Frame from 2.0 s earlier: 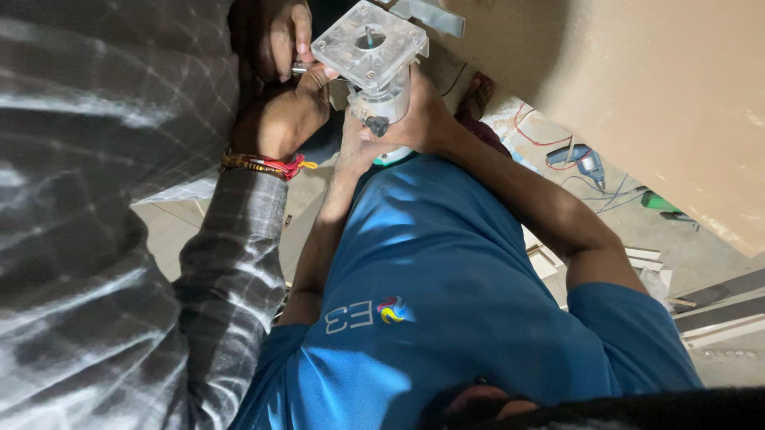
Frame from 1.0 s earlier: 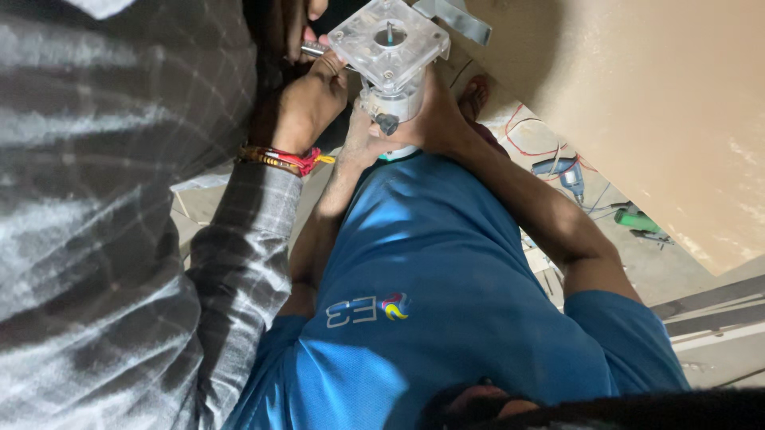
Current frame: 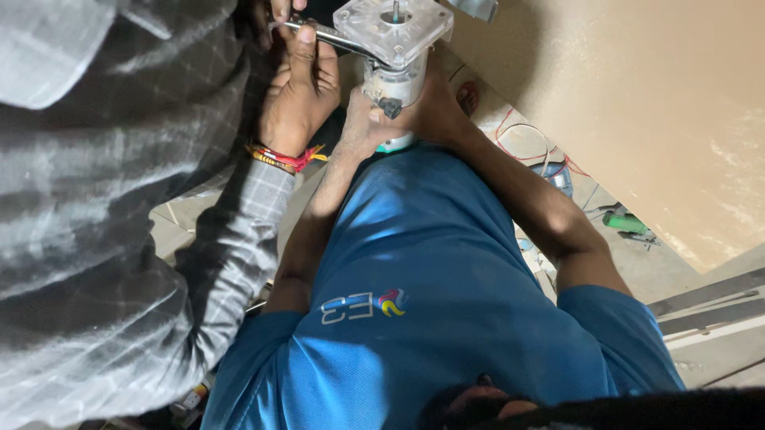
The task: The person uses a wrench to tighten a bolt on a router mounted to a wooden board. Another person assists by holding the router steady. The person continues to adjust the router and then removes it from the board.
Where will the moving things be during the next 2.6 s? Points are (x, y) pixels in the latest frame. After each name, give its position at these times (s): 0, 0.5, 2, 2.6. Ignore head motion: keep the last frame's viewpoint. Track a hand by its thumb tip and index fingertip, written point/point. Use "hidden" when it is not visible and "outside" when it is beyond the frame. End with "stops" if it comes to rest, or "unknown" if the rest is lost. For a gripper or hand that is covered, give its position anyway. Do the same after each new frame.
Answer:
trim router with clear base: (393, 72) (389, 70) (395, 81) (396, 94)
left hand: (289, 32)/(286, 31) (286, 28)/(283, 23) (316, 61)/(272, 88) (301, 59)/(311, 65)
right hand: (373, 118)/(386, 60) (372, 112)/(393, 40) (379, 120)/(405, 45) (379, 120)/(408, 53)

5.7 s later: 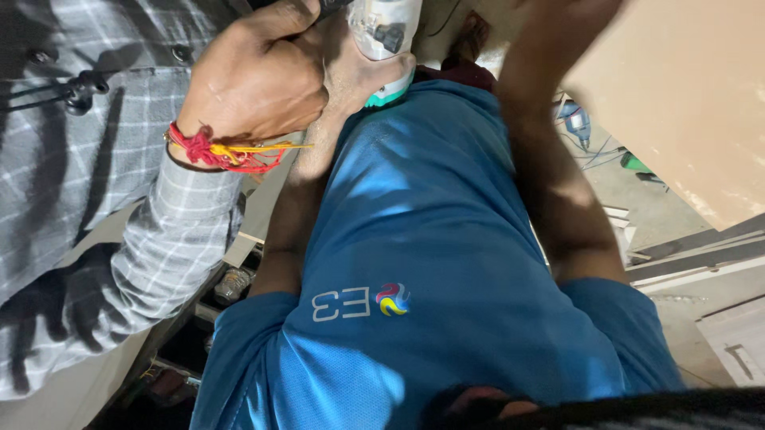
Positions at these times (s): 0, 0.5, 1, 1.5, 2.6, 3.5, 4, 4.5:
trim router with clear base: (386, 38) (396, 41) (414, 39) (426, 40) (410, 35) (404, 13) (416, 12) (406, 9)
left hand: (408, 62)/(386, 22) (402, 67)/(389, 24) (301, 13)/(336, 31) (328, 5)/(355, 26) (424, 68)/(417, 26) (428, 36)/(406, 3) (431, 54)/(405, 52) (424, 52)/(400, 34)
right hand: (409, 37)/outside (406, 59)/outside (398, 88)/outside (402, 77)/(431, 1) (395, 73)/outside (433, 6)/(431, 49) (447, 32)/(471, 25) (427, 20)/(450, 12)

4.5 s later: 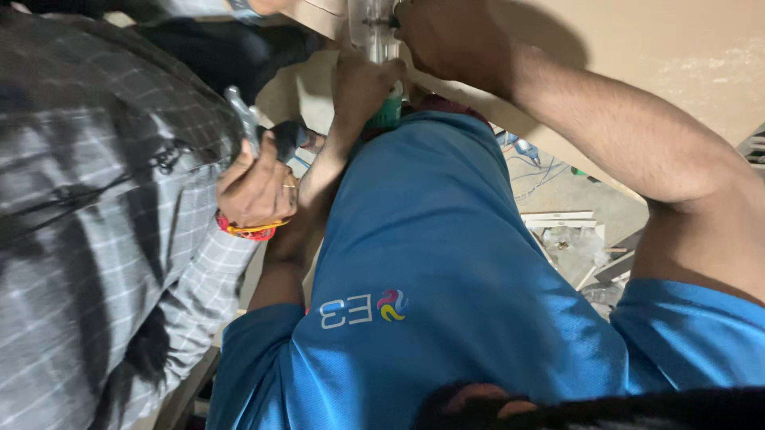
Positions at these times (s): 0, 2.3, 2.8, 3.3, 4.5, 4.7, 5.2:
trim router with clear base: (379, 42) (358, 66) (361, 64) (365, 58) (360, 48) (359, 53) (359, 59)
left hand: (399, 76)/(374, 64) (377, 55)/(359, 56) (379, 57)/(359, 53) (388, 56)/(357, 41) (393, 67)/(344, 25) (382, 54)/(343, 24) (378, 54)/(350, 26)

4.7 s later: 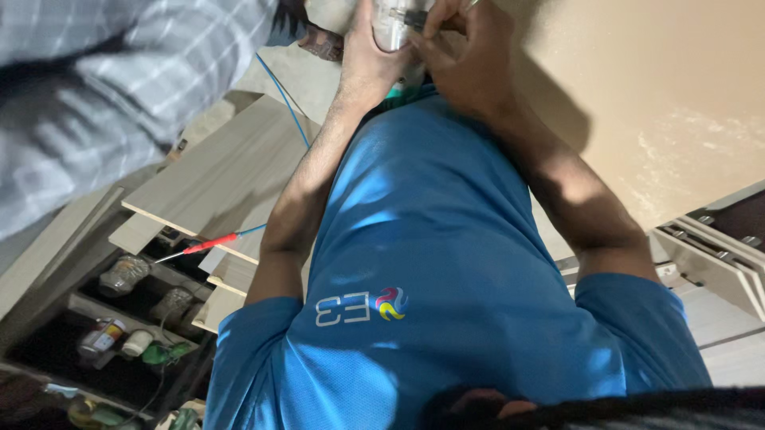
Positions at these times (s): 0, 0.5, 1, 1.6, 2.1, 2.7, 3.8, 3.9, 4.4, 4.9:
trim router with clear base: (397, 32) (395, 39) (401, 14) (412, 5) (412, 10) (411, 16) (417, 39) (415, 30) (421, 24) (422, 3)
left hand: (418, 39)/outside (414, 38)/outside (348, 24)/(386, 31) (393, 54)/(398, 20) (416, 39)/(414, 6) (417, 43)/(415, 5) (419, 52)/(420, 25) (426, 49)/(423, 16) outside (388, 1)/(411, 15)
right hand: (408, 31)/(429, 25) (414, 22)/(423, 28) (410, 44)/(426, 24) (413, 43)/(435, 29) (422, 41)/(440, 18) (427, 28)/(440, 15) (428, 28)/(440, 6) (430, 24)/(444, 36) (436, 33)/(445, 46) (461, 21)/(461, 35)

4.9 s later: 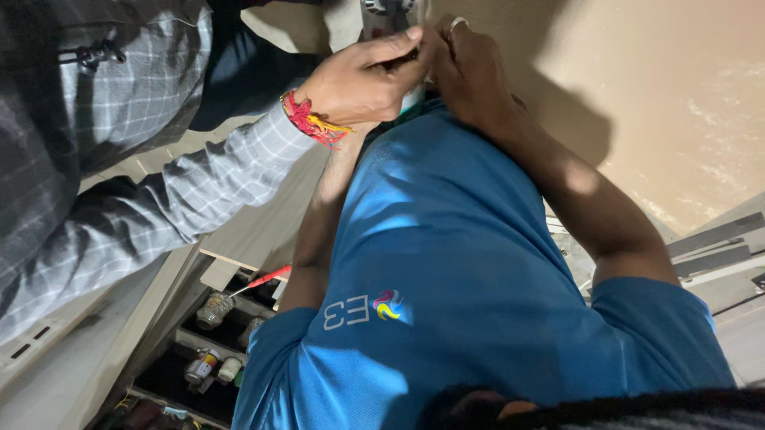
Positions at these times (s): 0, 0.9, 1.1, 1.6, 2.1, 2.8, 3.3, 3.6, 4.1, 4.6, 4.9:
trim router with clear base: (397, 30) (380, 55) (382, 55) (383, 55) (377, 42) (414, 82) (418, 60) (413, 58) (426, 68) (435, 61) (434, 55)
flat black wrench: hidden hidden hidden hidden (411, 35) (411, 35) (411, 35) (411, 35) (411, 35) (407, 23) (390, 12)
left hand: (369, 35)/(391, 43) (404, 68)/(377, 23) (408, 70)/(378, 25) (408, 67)/(379, 26) (390, 75)/(368, 35) (401, 77)/(395, 62) (433, 79)/(418, 26) (441, 76)/(424, 17) (338, 143)/(344, 137) (420, 80)/(429, 79) (454, 51)/(461, 50)
right hand: (433, 37)/(439, 49) (440, 37)/(442, 24) (435, 40)/(442, 23) (441, 46)/(441, 25) (442, 43)/(439, 26) (424, 42)/(425, 46) (426, 52)/(419, 36) (421, 70)/(413, 44) (442, 28)/(417, 33) (443, 23)/(433, 25) (434, 34)/(430, 35)

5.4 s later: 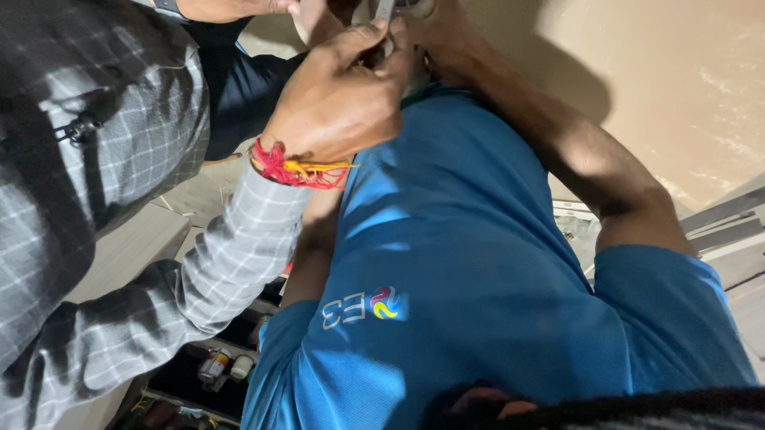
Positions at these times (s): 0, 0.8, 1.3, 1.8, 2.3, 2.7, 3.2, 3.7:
trim router with clear base: (410, 54) (408, 62) (404, 57) (414, 58) (406, 61) (397, 62) stops
left hand: (358, 20)/(374, 12) (346, 33)/(364, 34) (347, 14)/(363, 13) (350, 18)/(368, 9) (312, 17)/(315, 17) (309, 47)/(298, 38) (312, 28)/(310, 18) (301, 47)/(303, 33)
right hand: (389, 19)/(391, 22) (397, 22)/(397, 28) (400, 19)/(399, 27) (399, 23)/(402, 37) (381, 26)/(378, 33) (373, 28)/(374, 35) (365, 27)/(363, 33) (371, 26)/(368, 32)

